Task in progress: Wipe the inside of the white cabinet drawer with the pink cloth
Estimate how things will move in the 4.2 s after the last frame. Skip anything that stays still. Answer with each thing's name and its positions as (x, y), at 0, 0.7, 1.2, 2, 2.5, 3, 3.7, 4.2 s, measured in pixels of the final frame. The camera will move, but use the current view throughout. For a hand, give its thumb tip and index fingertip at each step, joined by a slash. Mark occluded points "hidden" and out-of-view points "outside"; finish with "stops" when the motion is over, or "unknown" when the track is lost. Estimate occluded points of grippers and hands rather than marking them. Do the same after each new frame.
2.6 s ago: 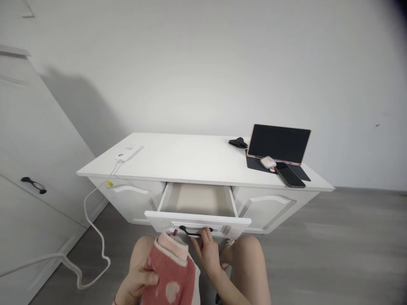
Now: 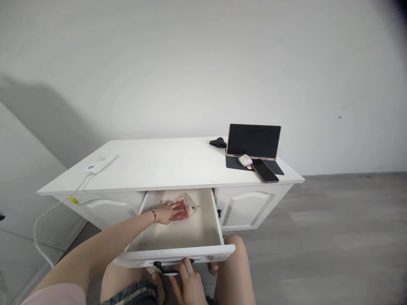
pink patterned cloth: (182, 208) (168, 228) (170, 202) (165, 223) (160, 239) (148, 214) (111, 264) (147, 233)
white drawer with black handle: (179, 233) (179, 233) (177, 233) (178, 233) (178, 232) (178, 235) (176, 222) (174, 222)
left hand: (172, 220)/(184, 210) (153, 241)/(172, 233) (167, 204)/(175, 197) (155, 231)/(164, 223) (152, 249)/(159, 245) (139, 222)/(137, 222) (124, 265)/(123, 263) (158, 241)/(147, 233)
right hand: (174, 278)/(173, 271) (174, 278)/(173, 271) (173, 276)/(174, 270) (175, 277)/(174, 271) (174, 277)/(173, 272) (173, 273)/(175, 269) (177, 246)/(181, 238) (219, 226)/(218, 215)

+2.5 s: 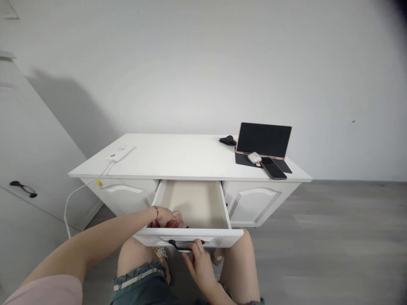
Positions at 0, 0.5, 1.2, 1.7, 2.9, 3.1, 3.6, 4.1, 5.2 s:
pink patterned cloth: (173, 222) (165, 198) (133, 237) (164, 214) (171, 228) (159, 226) (168, 213) (201, 219) (157, 235)
white drawer with black handle: (190, 217) (192, 218) (190, 206) stops
left hand: (166, 230)/(172, 227) (158, 204)/(156, 204) (144, 239)/(142, 239) (173, 223)/(165, 213) (165, 233)/(180, 226) (153, 232)/(168, 224) (162, 223)/(174, 214) (196, 225)/(211, 220) (154, 244)/(164, 233)
right hand: (187, 254)/(186, 250) (186, 250)/(187, 248) (190, 228)/(192, 223) (229, 213)/(228, 203) (238, 211)/(228, 205) (238, 211)/(228, 205) (237, 211)/(228, 205) (237, 210)/(228, 205) (220, 215)/(223, 208)

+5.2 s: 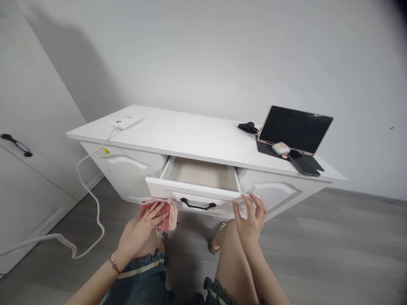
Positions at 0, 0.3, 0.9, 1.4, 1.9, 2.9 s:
pink patterned cloth: (160, 214) (185, 250) (184, 241) (187, 246) (185, 234) (185, 237)
white drawer with black handle: (200, 188) (201, 184) (202, 178) (202, 172) stops
left hand: (156, 223)/(168, 213) (182, 245)/(190, 234) (184, 240)/(184, 234) (187, 249)/(188, 236) (185, 234)/(184, 229) (184, 235)/(184, 231)

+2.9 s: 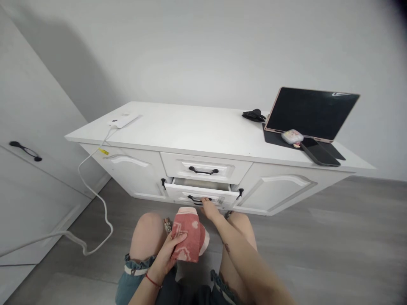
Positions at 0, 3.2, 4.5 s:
pink patterned cloth: (189, 236) (208, 192) (215, 196)
white drawer with black handle: (202, 194) (196, 220) (195, 217)
left hand: (187, 234)/(187, 228) (206, 201)/(213, 190) (211, 205)/(222, 199)
right hand: (202, 208)/(200, 201) (193, 252)/(188, 250) (190, 246)/(189, 243)

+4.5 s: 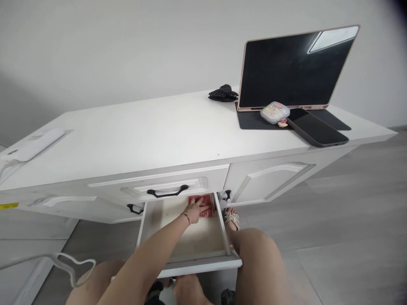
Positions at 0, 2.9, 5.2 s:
pink patterned cloth: (202, 206) hidden (200, 232)
white drawer with black handle: (183, 237) (175, 222) (175, 219)
right hand: (177, 287)/(177, 281) (207, 218)/(211, 216) (213, 207)/(216, 214)

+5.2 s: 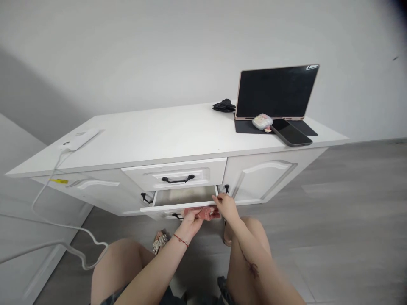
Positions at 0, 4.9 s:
white drawer with black handle: (177, 175) (170, 194)
white drawer with black handle: (182, 203) (166, 223)
right hand: (214, 196)/(216, 202) (169, 207)/(172, 206)

